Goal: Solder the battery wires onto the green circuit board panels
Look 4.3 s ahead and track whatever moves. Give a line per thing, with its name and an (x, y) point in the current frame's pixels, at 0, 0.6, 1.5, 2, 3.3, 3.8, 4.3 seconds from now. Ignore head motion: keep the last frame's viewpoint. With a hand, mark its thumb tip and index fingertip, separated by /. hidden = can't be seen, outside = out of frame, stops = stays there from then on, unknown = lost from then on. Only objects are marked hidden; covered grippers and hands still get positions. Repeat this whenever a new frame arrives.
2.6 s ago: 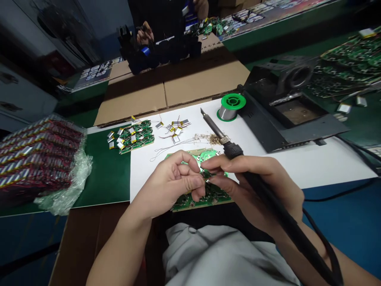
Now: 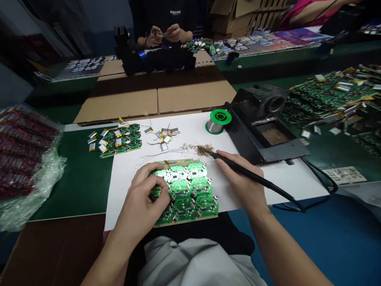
black soldering iron: (250, 175) (250, 230) (239, 247) (247, 243) hidden (234, 230) (234, 225)
left hand: (165, 188)/(167, 195) (167, 191)/(170, 199) (170, 190)/(174, 197) (169, 189)/(174, 196) (168, 189)/(175, 194) (170, 187)/(179, 190) (155, 149)/(158, 155)
right hand: (217, 160)/(215, 154) (219, 214)/(217, 207) (207, 220)/(200, 217) (215, 216)/(211, 211) unknown

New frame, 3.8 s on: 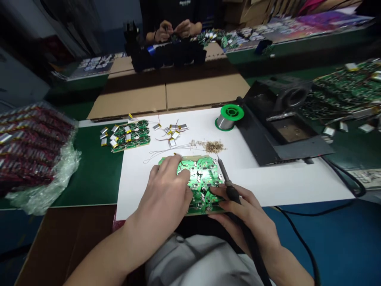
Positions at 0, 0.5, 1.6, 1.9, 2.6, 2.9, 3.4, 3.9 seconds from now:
black soldering iron: (244, 226) (245, 221) (274, 193) (281, 194) (291, 200) (279, 204) (257, 212) (272, 180)
small silver battery with yellow tape: hidden hidden (193, 182) (201, 181) (189, 194) (184, 195) (175, 194) hidden
left hand: (179, 181)/(188, 184) (164, 144)/(167, 150) (193, 181)/(193, 189) (208, 189)/(214, 187) (216, 194)/(216, 201) (205, 190)/(209, 203) (194, 186)/(197, 194) (178, 179)/(182, 186)
right hand: (215, 207)/(216, 204) (214, 213)/(218, 202) (213, 169)/(230, 159) (215, 170)/(238, 160) (226, 187)/(247, 169) (215, 183)/(233, 173) (211, 193)/(222, 190) (236, 162)/(234, 156)

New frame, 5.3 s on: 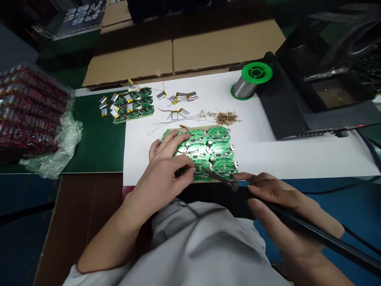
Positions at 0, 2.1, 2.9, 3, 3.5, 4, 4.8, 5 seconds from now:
black soldering iron: (286, 216) hidden hidden (289, 218) (284, 224) (278, 229) (281, 203) (260, 195)
left hand: (188, 166)/(193, 175) (192, 161)/(197, 166) (191, 164)/(197, 170) (190, 165)/(195, 174) stops

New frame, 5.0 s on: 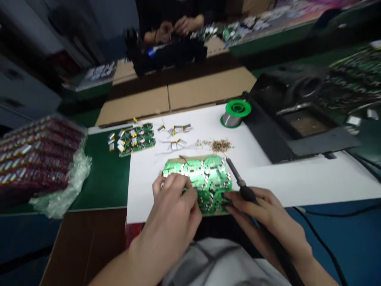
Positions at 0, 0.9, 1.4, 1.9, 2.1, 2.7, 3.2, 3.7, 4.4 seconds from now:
black soldering iron: (265, 226) (295, 207) (302, 215) (319, 218) (309, 220) (299, 228) (271, 224) (288, 206) (277, 165)
small silver battery with yellow tape: (182, 143) (171, 134) (231, 186) (242, 187) (235, 197) (194, 194) (192, 192) (191, 190) (186, 169)
left hand: (187, 197)/(195, 206) (168, 133)/(169, 136) (214, 176)/(216, 184) (212, 180)/(218, 182) (224, 183)/(230, 181) (207, 184)/(211, 190) (204, 187)/(208, 199) (209, 180)/(213, 184) (195, 160)/(200, 165)
right hand: (233, 200)/(223, 194) (257, 193)/(263, 185) (233, 179)/(245, 170) (244, 183)/(270, 176) (238, 191)/(262, 184) (225, 192)/(244, 178) (221, 190)/(224, 186) (229, 181)/(237, 174) (238, 151)/(234, 145)

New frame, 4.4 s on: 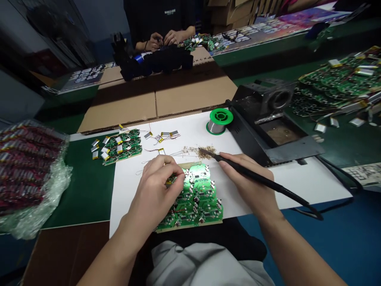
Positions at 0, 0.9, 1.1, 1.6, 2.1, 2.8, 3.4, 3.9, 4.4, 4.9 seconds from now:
black soldering iron: (256, 176) (286, 212) (283, 219) (278, 222) (263, 238) (281, 237) (279, 231) (279, 234) (257, 213) (251, 216)
small silver battery with yellow tape: (171, 182) (183, 176) (184, 176) hidden hidden hidden hidden hidden hidden hidden
left hand: (179, 173)/(184, 178) (188, 170)/(193, 176) (188, 170)/(194, 176) (188, 171)/(193, 177) (188, 171)/(193, 178) (186, 172)/(191, 178) (184, 172)/(190, 180) (184, 172)/(190, 180) (184, 172)/(191, 180) (182, 166)/(188, 176)
right hand: (221, 161)/(217, 156) (246, 193)/(249, 184) (242, 198)/(243, 190) (235, 197)/(234, 189) (224, 209)/(221, 199) (237, 201)/(236, 194) (230, 200)/(228, 192) (235, 198)/(234, 188) (228, 191)/(225, 185) (219, 201)/(226, 198)

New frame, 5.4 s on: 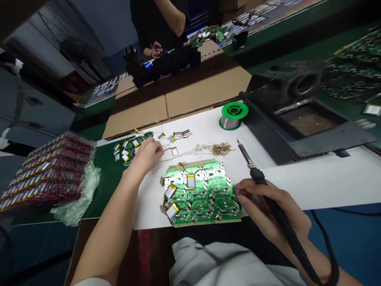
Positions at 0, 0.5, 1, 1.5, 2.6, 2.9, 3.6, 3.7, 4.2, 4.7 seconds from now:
black soldering iron: (279, 214) (311, 219) (285, 220) (288, 233) (299, 238) (301, 227) (279, 175) (278, 175) (321, 202) (353, 256)
small silver battery with yellow tape: (174, 152) (193, 177) (217, 189) hidden (195, 207) hidden hidden hidden hidden hidden
left hand: (160, 151)/(162, 155) (178, 162)/(169, 167) (217, 191)/(214, 187) (222, 201)/(220, 196) (218, 198)/(221, 206) (213, 198)/(219, 206) (202, 184)/(208, 191) (202, 184)/(209, 192) (209, 189)/(214, 197) (207, 184)/(214, 194)
right hand: (241, 197)/(247, 191) (269, 189)/(267, 187) (225, 191)/(237, 189) (231, 201)/(240, 206) (230, 202)/(242, 199) (239, 199)/(247, 192) (235, 160)/(231, 153) (235, 160)/(230, 153) (266, 178)/(270, 168) (284, 222)/(295, 217)

